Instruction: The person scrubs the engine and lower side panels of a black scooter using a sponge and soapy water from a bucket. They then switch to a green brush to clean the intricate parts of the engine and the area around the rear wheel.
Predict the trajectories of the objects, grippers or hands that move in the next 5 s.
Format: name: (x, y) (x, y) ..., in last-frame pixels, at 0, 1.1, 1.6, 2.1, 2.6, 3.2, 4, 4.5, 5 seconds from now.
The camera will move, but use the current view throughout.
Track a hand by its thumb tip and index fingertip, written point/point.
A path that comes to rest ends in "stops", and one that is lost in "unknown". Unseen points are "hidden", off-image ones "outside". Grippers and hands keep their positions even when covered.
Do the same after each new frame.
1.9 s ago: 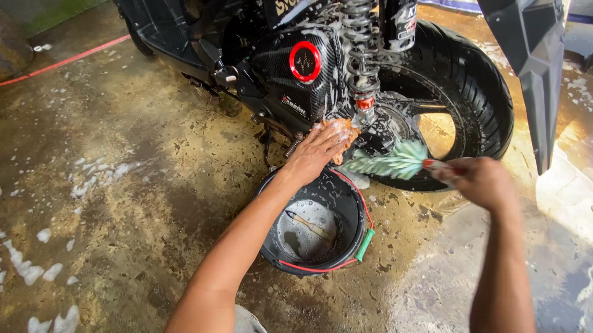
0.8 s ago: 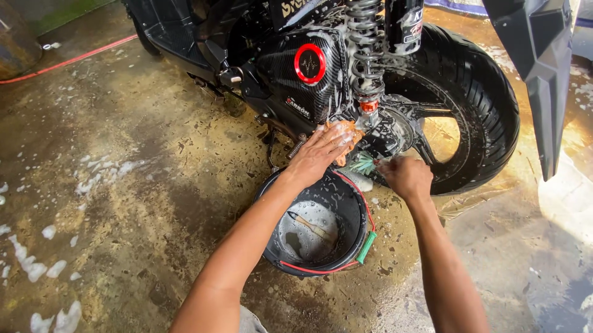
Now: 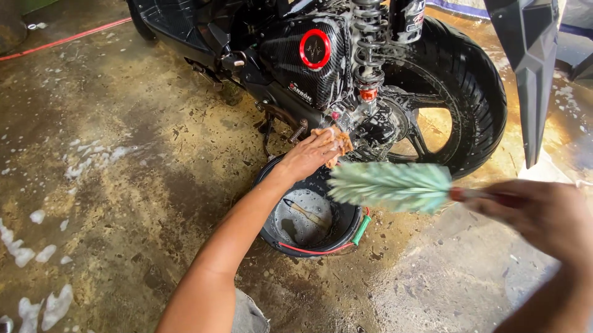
orange sponge cloth: (334, 144) (296, 246) (303, 254) (266, 217) (319, 73) (331, 120) (322, 87) (322, 36) (330, 52)
green bristle brush with red handle: (412, 189) (240, 154) stops
black bucket with red handle: (308, 205) (307, 218) (306, 221) (268, 207) (249, 179) (223, 168) (229, 166) stops
left hand: (316, 155)/(337, 149) (271, 191)/(267, 181) (275, 191)/(272, 185) (237, 182)/(229, 165) (203, 160)/(201, 158) (231, 136)/(215, 126) (323, 119)/(324, 93) (327, 28)/(307, 2) (342, 77)/(336, 46)
right hand: (477, 212)/(477, 200) (313, 237)/(313, 233) (310, 219)/(317, 212) (276, 204)/(270, 201) (300, 99)/(316, 66) (313, 137)/(323, 126) (330, 129)/(329, 94) (354, 97)/(373, 78) (354, 92)/(370, 73)

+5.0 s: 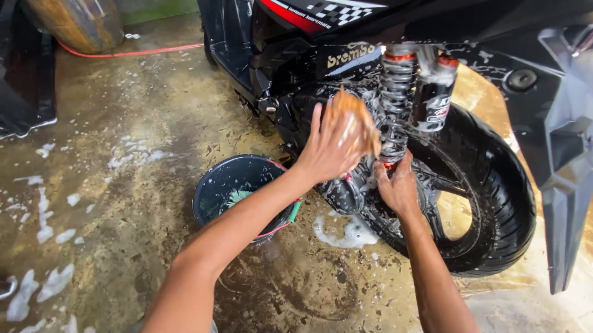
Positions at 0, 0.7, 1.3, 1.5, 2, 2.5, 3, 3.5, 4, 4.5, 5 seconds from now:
orange sponge cloth: (353, 123) (353, 111) (350, 110) (325, 104) (340, 94) (344, 85) (341, 71) (374, 88) (341, 74) (329, 95) (300, 103)
left hand: (361, 148)/(360, 119) (350, 97)/(355, 83) (363, 91)/(372, 92) (324, 91)/(329, 89) (340, 86)/(359, 74) (346, 79)/(359, 80) (350, 66)/(351, 72) (384, 91)/(389, 94) (352, 77)/(348, 84) (338, 99)/(360, 89) (302, 105)/(301, 98)
right hand: (372, 164)/(393, 147) (368, 152)/(407, 136) (383, 142)/(392, 137) (385, 143)/(394, 139) (388, 144)/(394, 144) (387, 144)/(393, 144) (388, 143)/(391, 144) (388, 143)/(392, 144) (389, 143)/(394, 146) stops

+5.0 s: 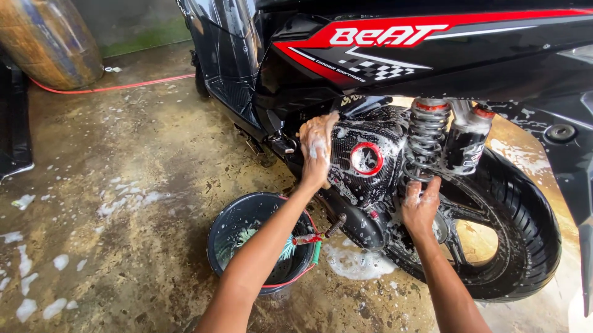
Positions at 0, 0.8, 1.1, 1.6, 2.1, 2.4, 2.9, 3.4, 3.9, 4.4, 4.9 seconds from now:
orange sponge cloth: (317, 139) (337, 168) (319, 147) (349, 194) (379, 185) (377, 181) (336, 140) (343, 135) (322, 164) (322, 186) (318, 189)
left hand: (320, 142)/(315, 133) (356, 192)/(349, 161) (338, 169)/(330, 145) (343, 205)/(361, 200) (381, 198)/(393, 186) (381, 195)/(390, 178) (354, 115)/(357, 116) (345, 133)/(351, 124) (332, 153)/(334, 159) (337, 192)/(325, 175) (330, 195)/(325, 197)
right hand: (414, 181)/(419, 181) (397, 189)/(436, 166) (394, 190)/(434, 165) (414, 187)/(435, 163) (439, 184)/(431, 159) (412, 194)/(427, 167) (412, 191)/(420, 171) (413, 190)/(418, 173) (409, 187)/(419, 173) (403, 190)/(414, 177) (402, 188)/(411, 178)

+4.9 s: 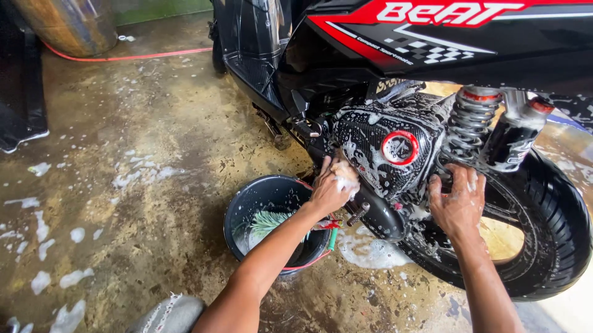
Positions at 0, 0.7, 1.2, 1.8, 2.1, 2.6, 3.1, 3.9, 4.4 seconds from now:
orange sponge cloth: (344, 173) (341, 167) (335, 127) (355, 138) (378, 140) (354, 135) (352, 153) (364, 172) (345, 168)
left hand: (356, 180)/(351, 182) (351, 177)/(350, 175) (349, 132)/(347, 128) (372, 134)/(365, 112) (397, 147)/(392, 124) (365, 130)/(357, 109) (356, 145)/(365, 156) (363, 164)/(375, 181) (363, 186)/(357, 172)
right hand: (435, 179)/(447, 169) (428, 187)/(444, 158) (429, 192)/(449, 162) (432, 193)/(449, 162) (432, 191)/(450, 160) (434, 192)/(446, 161) (434, 192)/(445, 159) (435, 194)/(446, 160) (433, 189)/(445, 161)

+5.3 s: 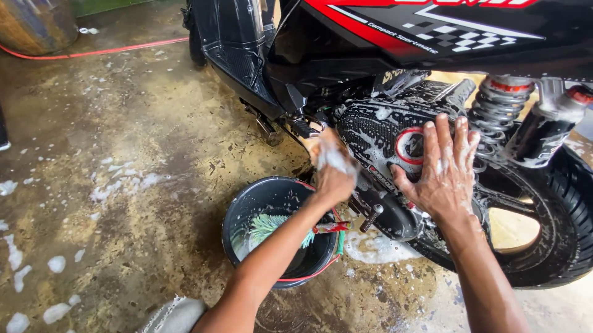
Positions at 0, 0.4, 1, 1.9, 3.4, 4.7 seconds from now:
orange sponge cloth: (326, 150) (324, 126) (319, 123) (347, 166) (332, 146) (327, 141)
left hand: (351, 160)/(346, 158) (344, 149)/(337, 143) (334, 150)/(333, 131) (359, 185)/(368, 179) (353, 160)/(346, 145) (339, 160)/(339, 166)
right hand: (393, 167)/(429, 123) (389, 163)/(420, 122) (396, 158)/(422, 122) (400, 159)/(426, 125) (404, 157)/(425, 125) (406, 158)/(425, 126)

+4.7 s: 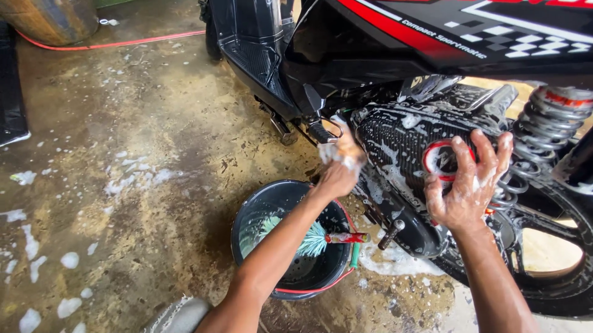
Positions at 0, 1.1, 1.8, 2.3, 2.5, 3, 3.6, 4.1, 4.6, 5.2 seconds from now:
orange sponge cloth: (341, 145) (359, 168) (385, 208) (390, 208) (379, 192) (399, 221) (405, 232) (422, 244) (430, 228) (439, 251)
left hand: (354, 165)/(353, 171) (383, 190)/(383, 187) (389, 210)/(396, 203) (393, 208)/(389, 209) (396, 195)/(380, 188) (392, 218)/(398, 213) (389, 196)/(380, 191) (394, 197)/(384, 188) (394, 205)/(393, 194) (384, 201)/(384, 180)
right hand: (431, 171)/(455, 138) (427, 175)/(452, 140) (441, 193)/(463, 158) (477, 221)/(488, 200) (468, 233)/(472, 215) (410, 238)/(412, 214) (431, 247)/(424, 238) (434, 264)/(439, 258) (444, 248)/(446, 231) (441, 255)/(439, 248)

